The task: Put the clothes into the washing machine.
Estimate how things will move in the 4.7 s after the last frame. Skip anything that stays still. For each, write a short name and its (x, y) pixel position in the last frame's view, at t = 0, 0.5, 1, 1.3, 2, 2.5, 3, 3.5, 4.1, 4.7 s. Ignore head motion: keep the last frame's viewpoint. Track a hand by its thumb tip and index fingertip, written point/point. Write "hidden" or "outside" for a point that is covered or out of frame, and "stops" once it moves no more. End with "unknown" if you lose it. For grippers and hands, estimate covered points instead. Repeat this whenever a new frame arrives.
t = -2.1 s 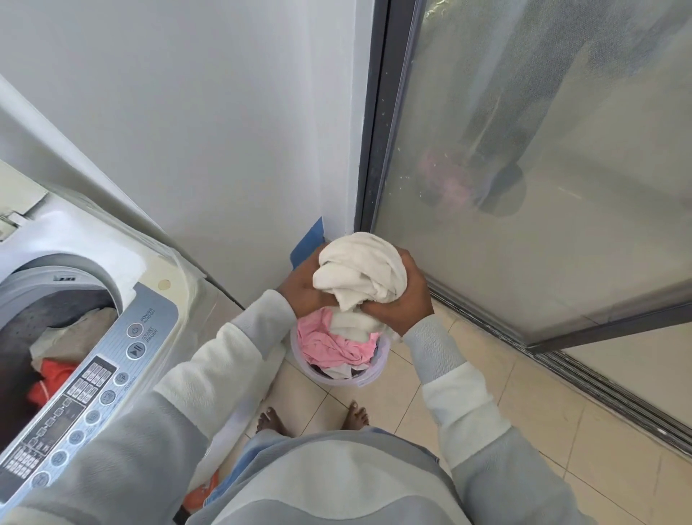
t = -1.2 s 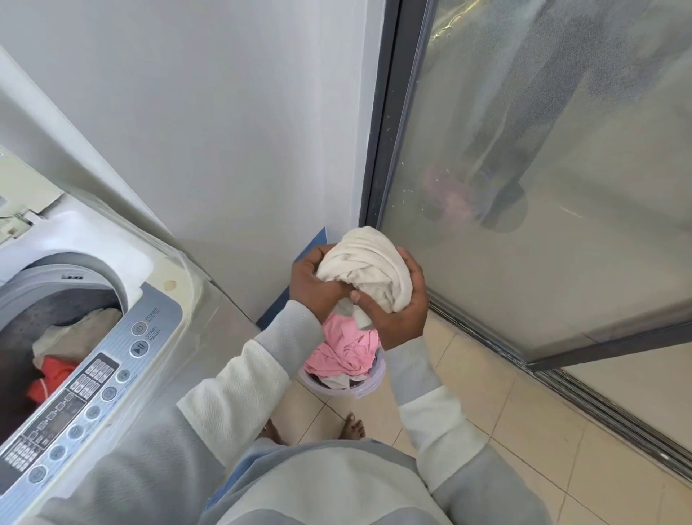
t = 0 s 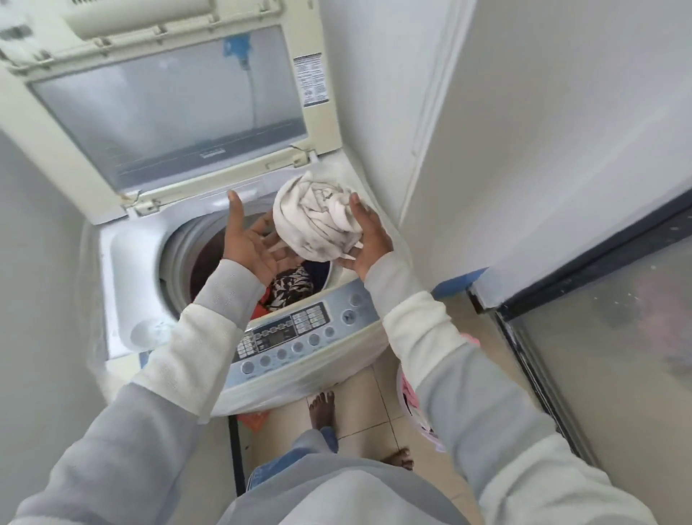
white cloth: (317, 217) (281, 255) (295, 272) stops
pink garment: (413, 395) (413, 395) (413, 395) (413, 395) (413, 395) (413, 395) (463, 376) (509, 393) (537, 428) (577, 401)
left hand: (235, 194)/(292, 212) (217, 229)/(254, 252) (261, 221)/(287, 244) (358, 239)/(348, 229) (466, 403)/(473, 367) (432, 406)/(443, 381) (441, 398)/(440, 396) (470, 403)/(479, 403) (546, 414)/(549, 384) (628, 371)/(603, 354)
right hand: (344, 190)/(342, 203) (288, 205)/(297, 246) (300, 205)/(312, 217) (367, 240)/(398, 210) (488, 425)/(511, 410) (445, 407)/(464, 392) (444, 409)/(449, 405) (488, 426)/(507, 436) (560, 390)/(576, 403) (616, 426)/(614, 413)

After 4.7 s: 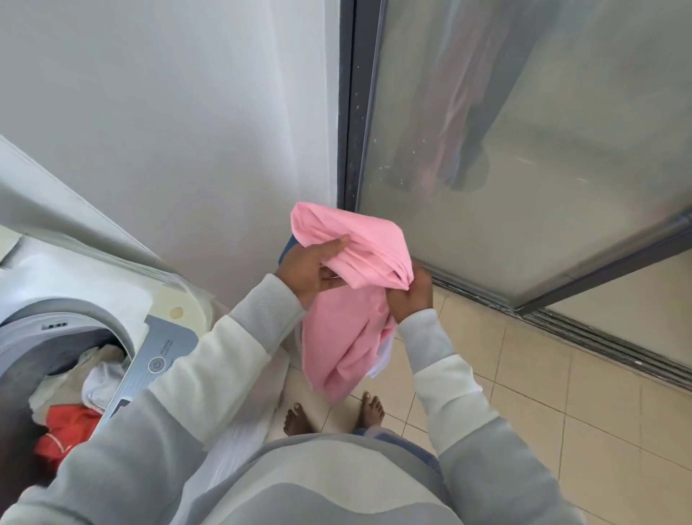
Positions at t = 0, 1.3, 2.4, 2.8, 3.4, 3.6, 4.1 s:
pink garment: (350, 287) (359, 304) (363, 293) (371, 286) (373, 270) (370, 273) (375, 256)
left hand: (354, 241)/(347, 239) (348, 236)/(334, 189) (346, 252)/(329, 200) (346, 272)/(339, 236) (369, 292)/(359, 186) (371, 264)/(370, 206) (383, 245)/(365, 225)
right hand: (392, 275)/(386, 268) (353, 263)/(366, 233) (351, 279)/(371, 231) (350, 280)/(361, 198) (378, 255)/(396, 226) (370, 235)/(371, 209) (353, 272)/(378, 218)

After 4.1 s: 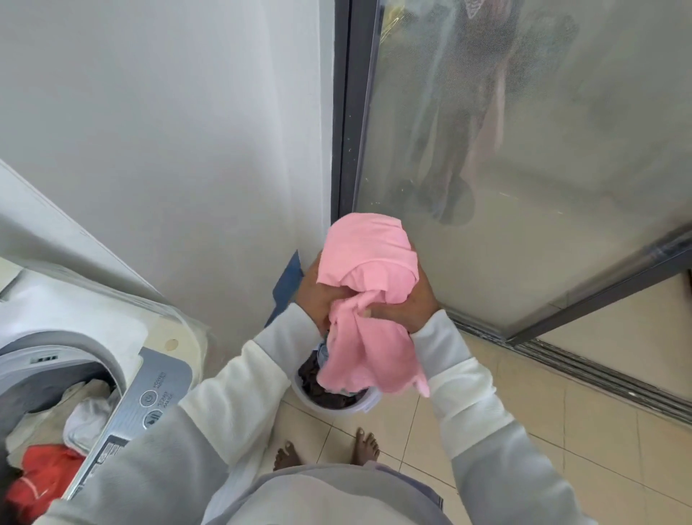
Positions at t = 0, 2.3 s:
pink garment: (368, 287) (365, 314)
left hand: (373, 278)/(356, 259) (360, 329)/(346, 265)
right hand: (345, 304)/(368, 253) (362, 328)/(379, 277)

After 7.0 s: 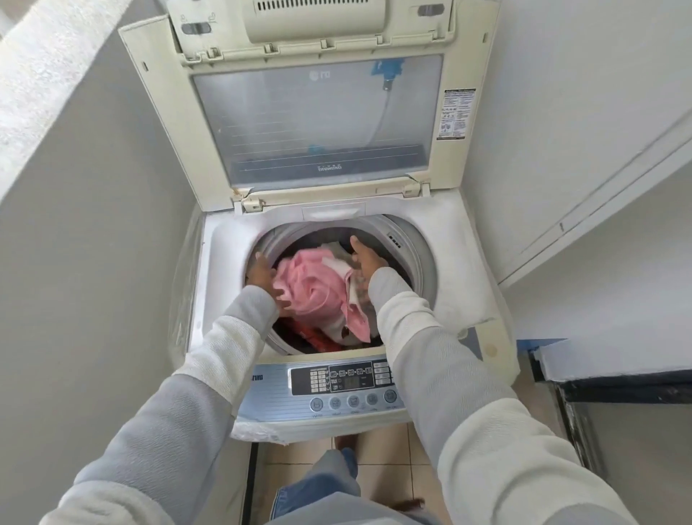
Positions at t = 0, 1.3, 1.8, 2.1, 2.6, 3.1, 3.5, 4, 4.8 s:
pink garment: (319, 288) hidden hidden hidden hidden hidden (335, 341) stops
light blue denim garment: hidden (508, 463) (508, 463) (500, 459) (564, 497) outside outside outside outside
left hand: (261, 244)/(281, 268) (549, 495)/(567, 450) (482, 477)/(491, 444) (476, 476)/(485, 445) outside/(544, 477) (593, 502)/(576, 475) outside outside outside
right hand: (345, 238)/(351, 263) (591, 519)/(618, 506) (498, 485)/(517, 471) (497, 474)/(498, 467) (533, 520)/(535, 507) outside outside outside outside

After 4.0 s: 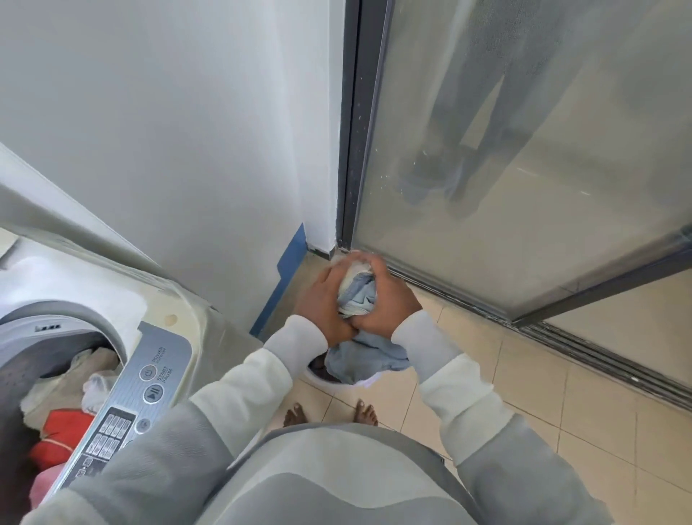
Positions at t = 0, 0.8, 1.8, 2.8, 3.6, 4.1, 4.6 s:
light blue denim garment: (360, 319) (371, 309) (373, 295) (368, 287) (379, 266) (380, 268) (386, 257)
left hand: (363, 321)/(359, 256) (365, 333)/(362, 237) (360, 309)/(347, 221) (367, 311)/(349, 233) (375, 309)/(368, 245) (387, 318)/(388, 219) (362, 268)/(363, 226)
right hand: (345, 317)/(353, 258) (360, 318)/(368, 268) (369, 316)/(390, 259) (367, 308)/(391, 251) (376, 286)/(395, 247) (362, 291)/(387, 232) (396, 259)/(418, 230)

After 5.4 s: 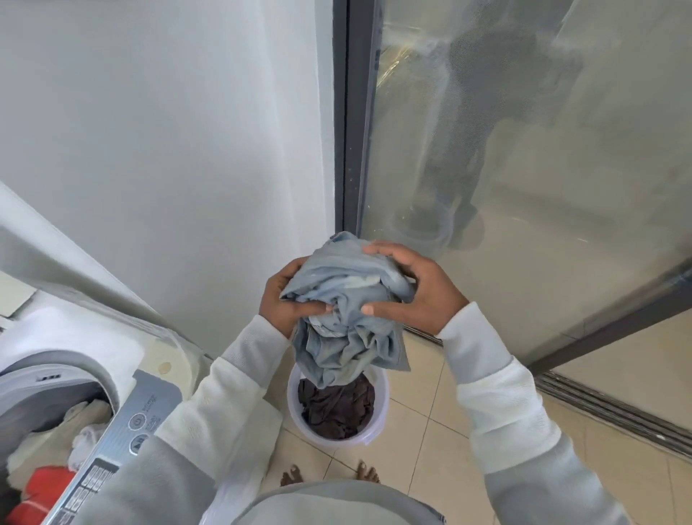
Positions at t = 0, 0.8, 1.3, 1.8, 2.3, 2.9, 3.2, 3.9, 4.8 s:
light blue denim garment: (346, 306) (186, 347) (27, 454) (7, 506) stops
dark brown garment: (336, 407) (336, 407) (336, 407) (336, 407) (336, 407) (336, 407) (336, 407) (343, 376) (350, 353)
left hand: (342, 312)/(324, 268) (57, 387)/(96, 392) outside outside (114, 385)/(108, 379) (324, 390)/(311, 360) (336, 419)/(329, 401) (339, 361)/(339, 373) (345, 375)/(324, 312)
right hand: (362, 307)/(363, 250) (163, 309)/(167, 326) outside/(36, 398) outside (139, 341)/(152, 335) (345, 376)/(351, 350) (349, 413)/(349, 389) (354, 404)/(366, 373) (359, 340)/(353, 329)

